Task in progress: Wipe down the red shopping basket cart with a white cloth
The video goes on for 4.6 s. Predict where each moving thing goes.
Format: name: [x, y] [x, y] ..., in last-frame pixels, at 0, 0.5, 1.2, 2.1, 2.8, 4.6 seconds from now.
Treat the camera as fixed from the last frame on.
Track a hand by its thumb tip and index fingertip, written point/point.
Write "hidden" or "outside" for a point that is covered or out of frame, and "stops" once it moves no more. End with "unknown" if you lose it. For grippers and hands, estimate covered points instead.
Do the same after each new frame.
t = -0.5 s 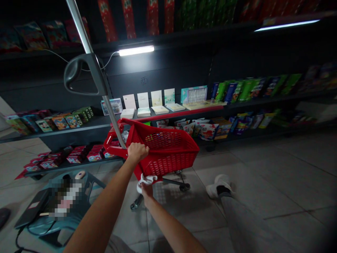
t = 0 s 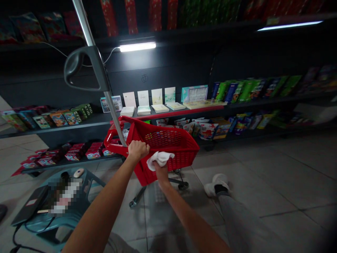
white cloth: [160, 159] [183, 145] [192, 143] [187, 148] [184, 151] [180, 173]
left hand: [149, 145]/[142, 148] [148, 145]/[144, 148] [149, 143]/[147, 134] [147, 145]/[141, 136] [144, 140]/[139, 143] [146, 153]/[141, 145]
right hand: [154, 160]/[156, 156] [183, 150]/[183, 142] [193, 149]/[193, 142] [191, 153]/[189, 150] [187, 156]/[185, 152] [189, 179]/[180, 173]

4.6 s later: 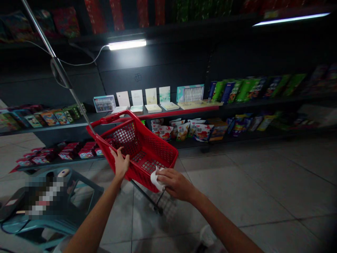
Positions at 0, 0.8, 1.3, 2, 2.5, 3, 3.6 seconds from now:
red shopping basket cart: [141, 155] [139, 160] [147, 163] [150, 170] [149, 170] [149, 165] [149, 160]
white cloth: [156, 179] [171, 165] [176, 156] [183, 144] [179, 162] [178, 159] [168, 159]
left hand: [128, 156]/[124, 147] [120, 159]/[121, 149] [125, 156]/[130, 148] [130, 152]/[129, 149] [128, 151]/[127, 148] unknown
right hand: [165, 186]/[156, 179] [176, 169]/[168, 159] unknown

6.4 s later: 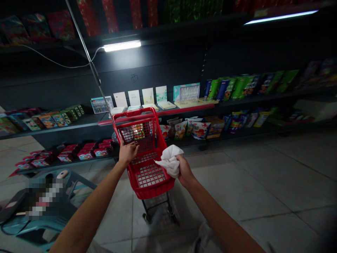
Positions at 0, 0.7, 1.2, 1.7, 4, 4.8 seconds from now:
red shopping basket cart: [146, 155] [145, 155] [146, 155] [149, 155] [145, 161] [146, 168]
white cloth: hidden [150, 178] [138, 186] [147, 184] [166, 155] [173, 146]
left hand: [139, 147]/[138, 151] [138, 146]/[137, 150] [137, 148]/[139, 142] [139, 150]/[144, 139] [127, 150]/[125, 139] [125, 152]/[124, 146]

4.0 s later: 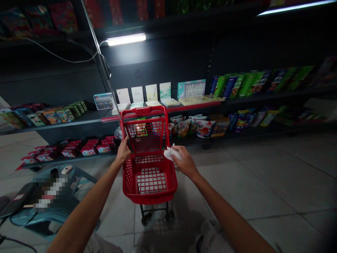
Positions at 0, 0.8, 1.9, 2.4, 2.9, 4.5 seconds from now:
red shopping basket cart: [148, 158] [150, 166] [148, 163] [144, 160] [145, 163] [143, 163]
white cloth: [171, 153] [178, 144] hidden hidden hidden [150, 129]
left hand: [131, 147]/[129, 136] [128, 149]/[128, 143] [124, 147]/[126, 148] [120, 145]/[122, 146] [119, 146]/[122, 147] [119, 148]/[121, 149]
right hand: [172, 155]/[171, 148] [178, 146]/[178, 143] unknown

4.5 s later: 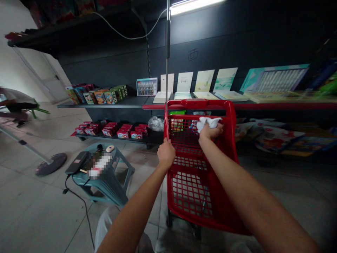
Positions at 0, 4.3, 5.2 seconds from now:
white cloth: [207, 124] [218, 174] [190, 198]
right hand: [205, 121]/[209, 118] [216, 164]/[215, 166] [198, 201]/[195, 202]

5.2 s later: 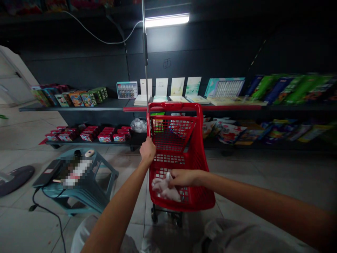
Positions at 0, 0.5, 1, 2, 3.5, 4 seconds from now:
red shopping basket cart: [177, 157] [173, 157] [167, 155] [162, 154] [168, 153] [172, 150]
white cloth: [165, 188] [189, 171] [202, 140] [187, 171] [199, 198] [209, 164]
left hand: [151, 139]/[151, 140] [150, 137]/[150, 138] [150, 134]/[150, 135] [144, 134]/[142, 133] [151, 134]/[147, 134] [154, 133]/[151, 132]
right hand: [172, 190]/[170, 191] [196, 167]/[193, 170] [201, 145]/[198, 144] [182, 175]/[179, 171] [190, 176]/[187, 173] [208, 171]/[207, 174]

